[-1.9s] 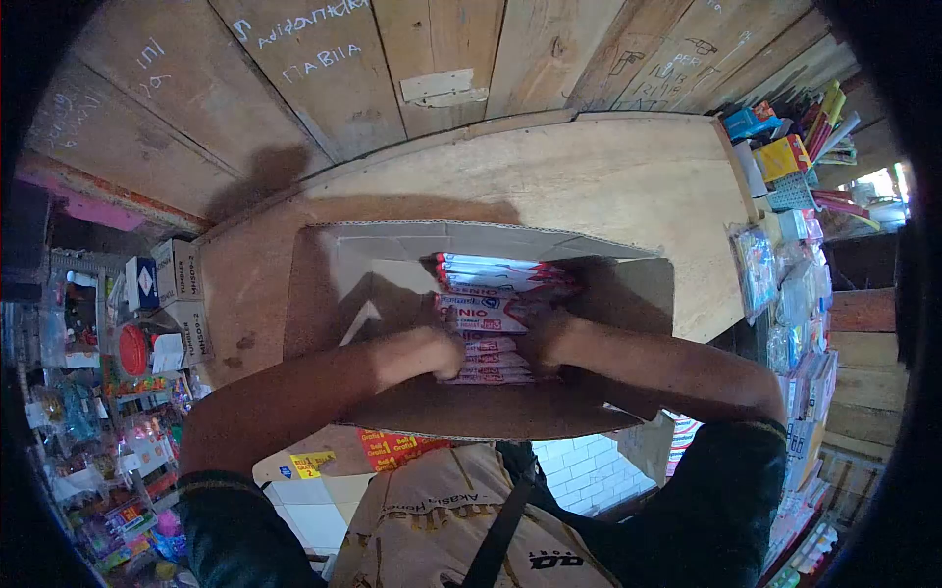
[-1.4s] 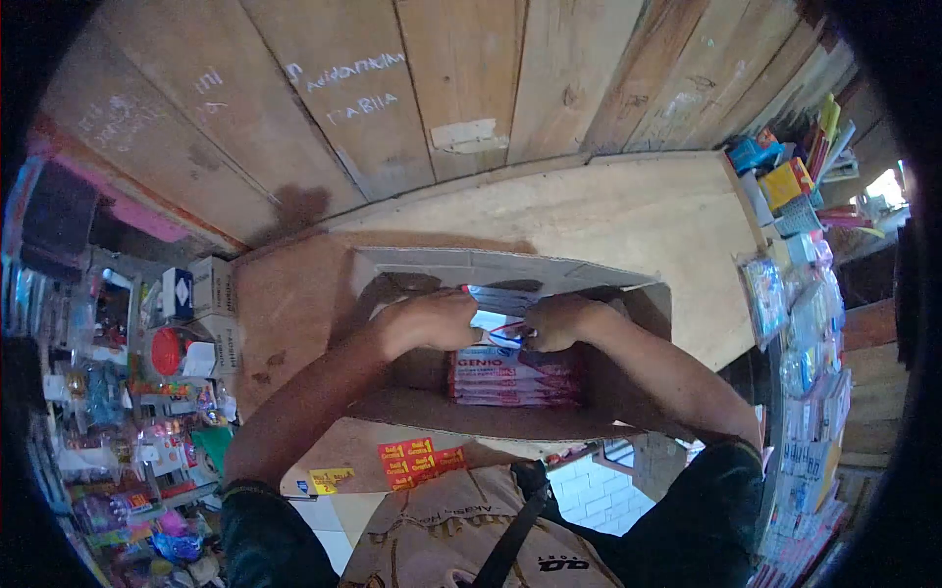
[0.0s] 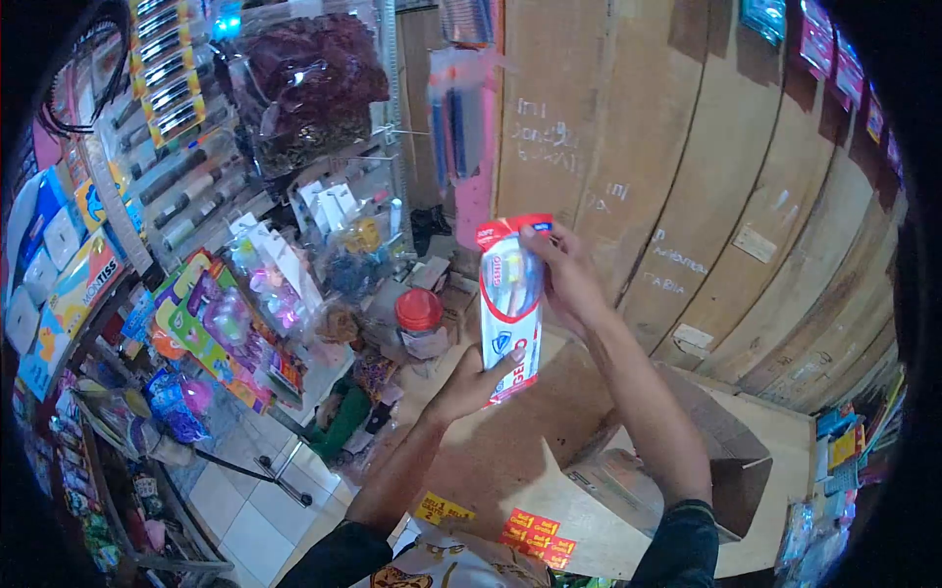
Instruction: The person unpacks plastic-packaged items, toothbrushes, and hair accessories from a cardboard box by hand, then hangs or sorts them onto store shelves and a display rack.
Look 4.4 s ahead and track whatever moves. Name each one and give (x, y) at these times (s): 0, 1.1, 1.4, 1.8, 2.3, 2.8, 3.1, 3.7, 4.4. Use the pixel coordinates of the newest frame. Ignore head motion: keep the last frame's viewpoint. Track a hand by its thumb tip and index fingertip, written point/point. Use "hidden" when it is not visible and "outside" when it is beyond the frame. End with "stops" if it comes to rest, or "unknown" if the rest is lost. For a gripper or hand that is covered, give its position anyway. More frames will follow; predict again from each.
red and white Genio toothbrush pack: (511, 306) (419, 228) (411, 228) (387, 216) (355, 200) stops
left hand: (520, 351)/(523, 345) (435, 266)/(435, 258) (430, 267)/(430, 262) (392, 277)/(398, 275) (397, 277)/(408, 282) (416, 321)/(428, 320) (460, 366)/(473, 367) (682, 443)/(684, 437) (659, 523)/(653, 509)
right hand: (527, 230)/(513, 231) (409, 152)/(406, 158) (399, 155)/(397, 161) (371, 154)/(372, 154) (352, 166)/(353, 153) (384, 170)/(377, 175) (436, 254)/(431, 260) (717, 459)/(708, 457) (672, 543)/(677, 525)

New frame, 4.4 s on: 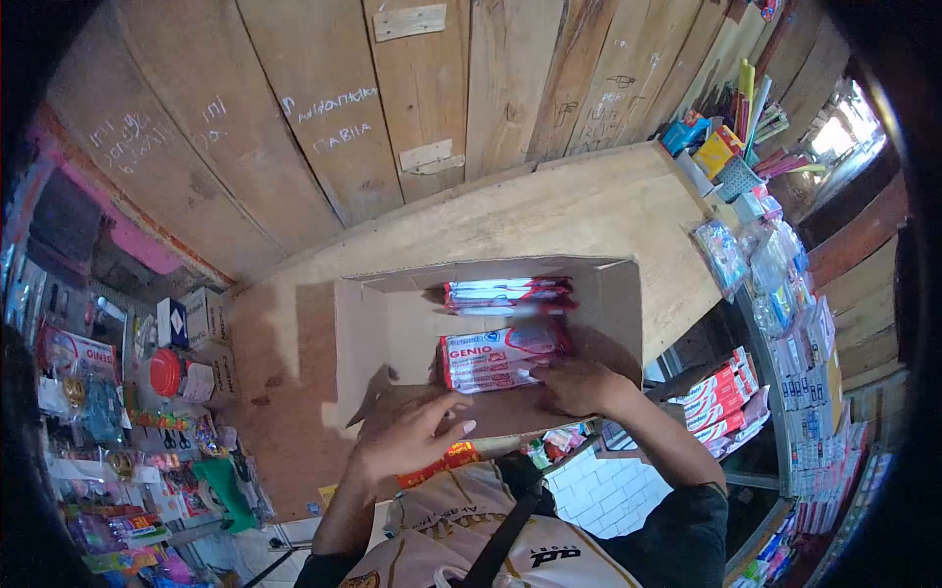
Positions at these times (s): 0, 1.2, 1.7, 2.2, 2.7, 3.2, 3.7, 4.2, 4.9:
red and white Genio toothbrush pack: (503, 347) (506, 334) (503, 337) (491, 311) (427, 262) (237, 302) (136, 346) (92, 335) (97, 330)
left hand: (472, 426)/(464, 402) (469, 372)/(469, 326) (465, 361)/(473, 333) (456, 312)/(453, 306) (328, 293)/(346, 289) (257, 397)/(261, 377) (170, 411)/(178, 399) (122, 382)/(124, 373) (123, 369)/(120, 359)
right hand: (545, 399)/(537, 372) (535, 350)/(526, 326) (536, 338)/(516, 312) (527, 315)/(503, 295) (515, 252)/(499, 225) (168, 263)/(180, 249) (74, 332)/(80, 329) (45, 308)/(50, 306) (51, 301)/(54, 302)

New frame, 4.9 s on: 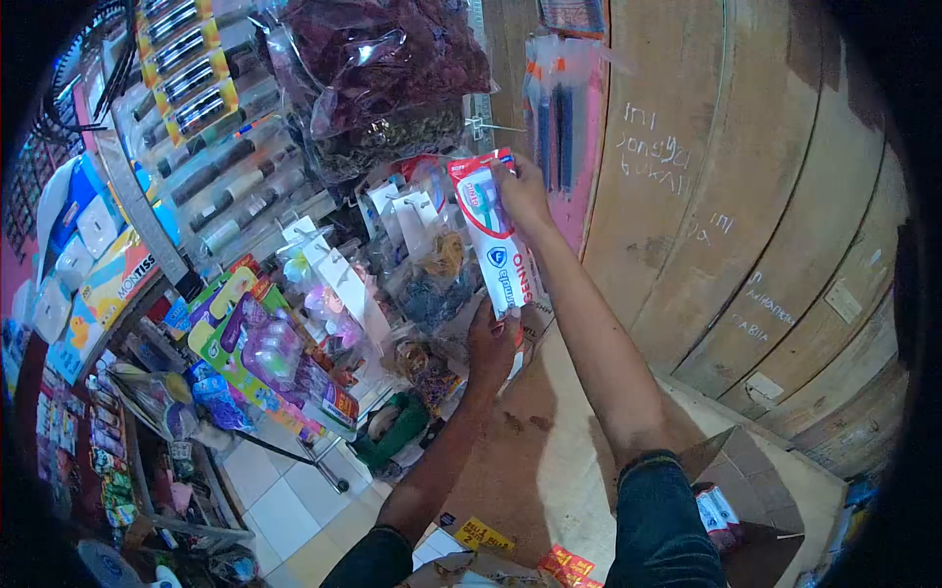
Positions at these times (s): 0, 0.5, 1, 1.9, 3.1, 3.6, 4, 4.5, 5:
red and white Genio toothbrush pack: (493, 235) (452, 212) (432, 192) (426, 197) stops
red and white Genio toothbrush pack: hidden hidden hidden hidden (714, 561) (686, 559) (679, 556) (689, 551) (743, 527)
left hand: (515, 309)/(509, 293) (486, 314)/(464, 297) (486, 333)/(473, 314) (644, 458)/(649, 452) outside (670, 568)/(680, 547) (652, 560)/(679, 532) (670, 538)/(672, 531) (724, 508)/(726, 502)
right hand: (493, 161)/(488, 162) (447, 154)/(443, 154) (434, 156)/(444, 146) (665, 477)/(663, 444) outside/(718, 572) (667, 576)/(684, 543) (672, 584)/(688, 543) (692, 568)/(696, 549) (755, 552)/(762, 534)

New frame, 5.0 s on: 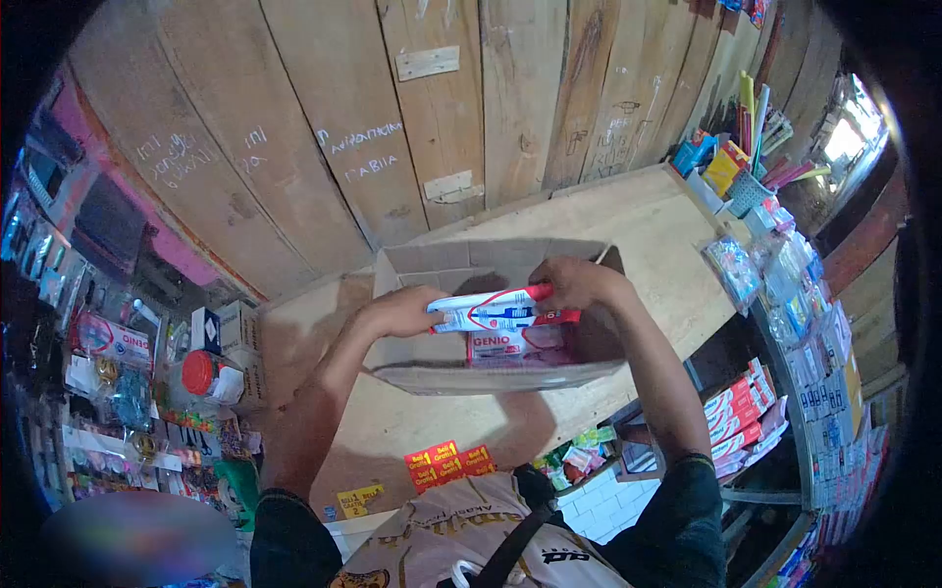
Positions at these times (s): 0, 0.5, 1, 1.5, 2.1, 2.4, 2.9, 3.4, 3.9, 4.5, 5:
red and white Genio toothbrush pack: (500, 309) (463, 269) (306, 342) (225, 373) (137, 338) (126, 328) (121, 317) (115, 327) (114, 335) stops
left hand: (445, 319)/(449, 310) (397, 324)/(401, 303) (348, 395)/(331, 367) (257, 415)/(249, 397) (198, 375)/(181, 364) (187, 361)/(177, 358) (174, 346)/(170, 344) (158, 343)/(158, 341) (154, 358)/(157, 357) (177, 386)/(169, 380) (175, 399)/(172, 394)
right hand: (543, 315)/(538, 292) (529, 229)/(535, 233) (236, 343)/(245, 344) (214, 410)/(195, 346) (123, 357)/(100, 321) (113, 343)/(92, 310) (109, 330)/(91, 296) (112, 338)/(90, 306) (108, 352)/(89, 310) (106, 356)/(88, 316) (182, 380)/(175, 363)

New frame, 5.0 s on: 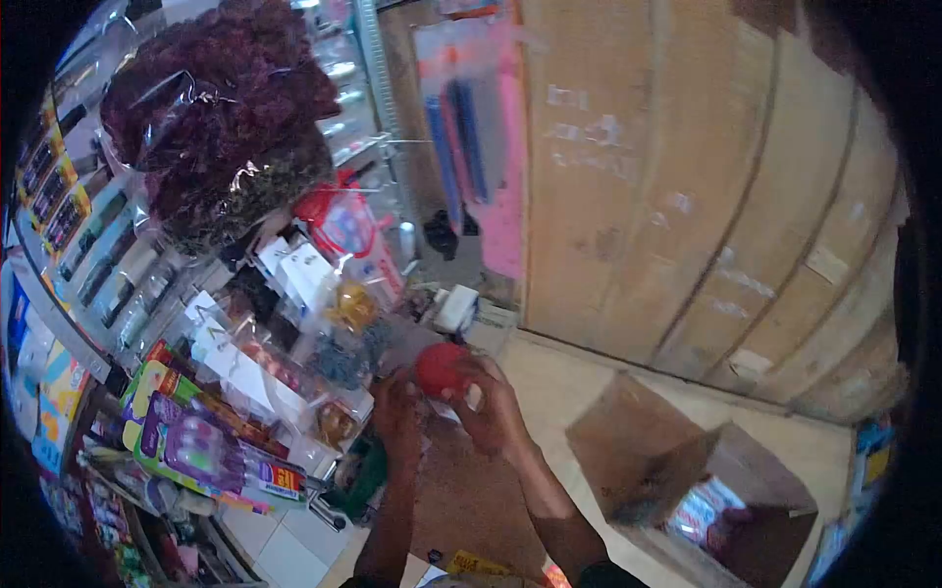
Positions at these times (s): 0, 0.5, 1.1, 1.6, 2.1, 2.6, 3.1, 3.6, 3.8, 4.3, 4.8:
red and white Genio toothbrush pack: hidden hidden (704, 552) (704, 552) (700, 550) (713, 536) (764, 515) (813, 505) (784, 490) (610, 431) (435, 279)
left hand: (409, 388)/(401, 371) (491, 474)/(488, 464) (742, 552)/(744, 546) (714, 535)/(715, 523) (677, 546)/(676, 544) (702, 535)/(704, 532) (741, 523)/(760, 482) (763, 528)/(783, 479) (746, 525)/(750, 501) (613, 472)/(606, 447) (479, 371)/(479, 365)
right hand: (452, 391)/(455, 365) (557, 562)/(557, 544) outside (773, 537)/(773, 519) (724, 556)/(721, 550) (728, 547)/(724, 538) (779, 513)/(775, 494) unknown

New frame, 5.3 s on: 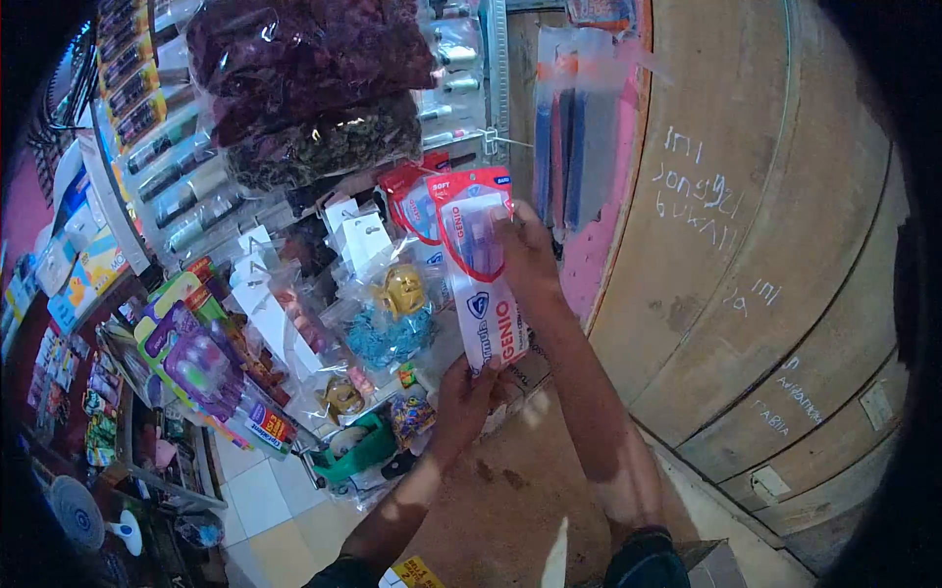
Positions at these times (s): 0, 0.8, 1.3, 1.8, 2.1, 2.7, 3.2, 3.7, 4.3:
red and white Genio toothbrush pack: (483, 268) (453, 252) (440, 231) stops
left hand: (495, 358)/(502, 358) (462, 332)/(465, 330) (410, 341)/(447, 330) (440, 372)/(457, 356) (454, 437)/(467, 430) outside outside outside outside
right hand: (494, 209)/(486, 208) (459, 198)/(453, 197) (449, 193)/(446, 193) (471, 250)/(492, 227) (517, 388)/(523, 354) unknown

